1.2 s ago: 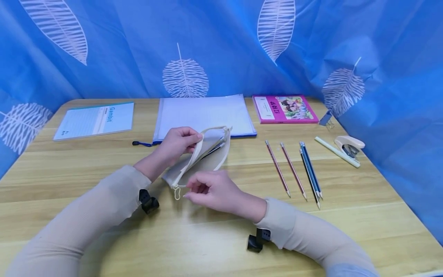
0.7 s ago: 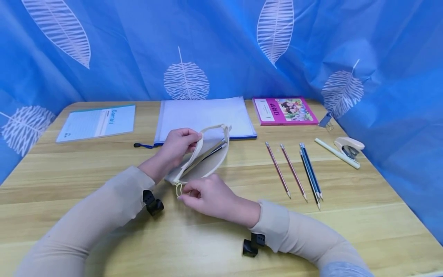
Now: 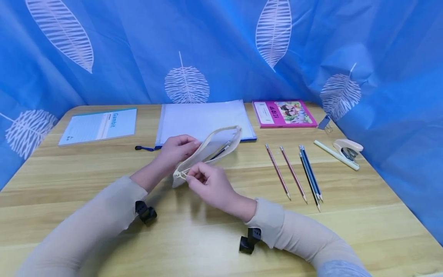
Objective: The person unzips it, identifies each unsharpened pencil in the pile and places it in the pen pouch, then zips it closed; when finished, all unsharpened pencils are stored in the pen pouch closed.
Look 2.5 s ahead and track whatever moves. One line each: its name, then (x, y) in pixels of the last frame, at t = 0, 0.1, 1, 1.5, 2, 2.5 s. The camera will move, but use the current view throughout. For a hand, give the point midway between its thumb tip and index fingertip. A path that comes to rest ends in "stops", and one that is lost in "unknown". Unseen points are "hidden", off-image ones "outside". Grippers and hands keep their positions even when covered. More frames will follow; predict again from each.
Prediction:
translucent beige zippered pen pouch: (208, 155) (211, 153) (215, 148) (215, 149) (207, 156) (197, 156)
left hand: (198, 144) (191, 146) (186, 162) (182, 162) (168, 161) (149, 155)
right hand: (187, 181) (189, 177) (191, 165) (200, 155) (218, 147) (247, 139)

